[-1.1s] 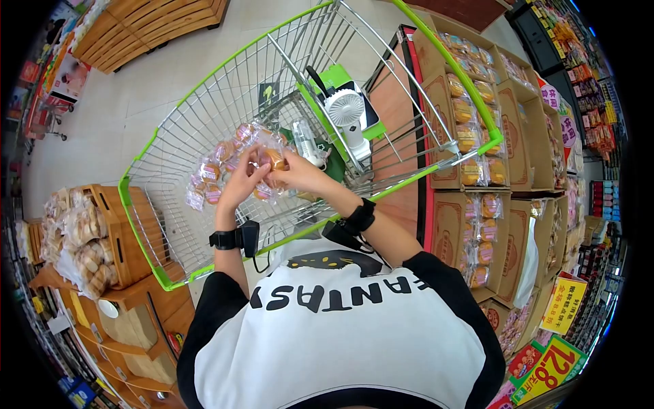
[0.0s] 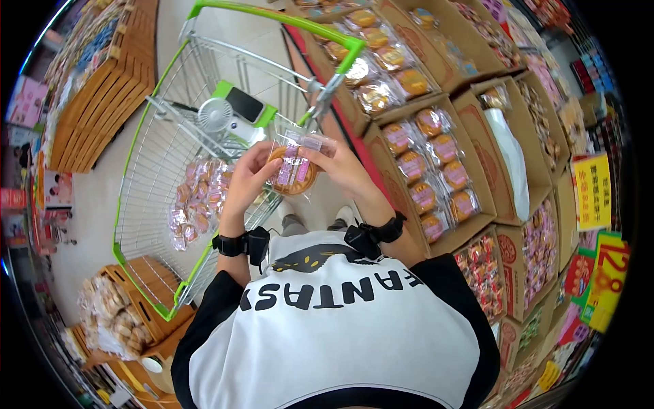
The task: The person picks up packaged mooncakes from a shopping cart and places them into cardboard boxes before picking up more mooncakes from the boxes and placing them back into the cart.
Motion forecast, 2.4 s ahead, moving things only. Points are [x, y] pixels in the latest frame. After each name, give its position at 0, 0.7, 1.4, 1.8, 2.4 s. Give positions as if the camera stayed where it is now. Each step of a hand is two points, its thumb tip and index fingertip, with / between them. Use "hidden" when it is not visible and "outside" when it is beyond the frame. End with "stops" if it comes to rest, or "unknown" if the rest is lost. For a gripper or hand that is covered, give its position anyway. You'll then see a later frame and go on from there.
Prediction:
packaged mooncakes with pink labels: [292, 169] [404, 169] [435, 163] [423, 165] [425, 165]
left hand: [279, 158]/[281, 144] [389, 169]/[393, 152] [420, 162]/[426, 147] [414, 168]/[421, 157] [418, 176]/[433, 166]
right hand: [304, 147]/[295, 143] [438, 153]/[420, 151] [446, 165]/[445, 156] [428, 166]/[430, 162] [436, 168]/[439, 166]

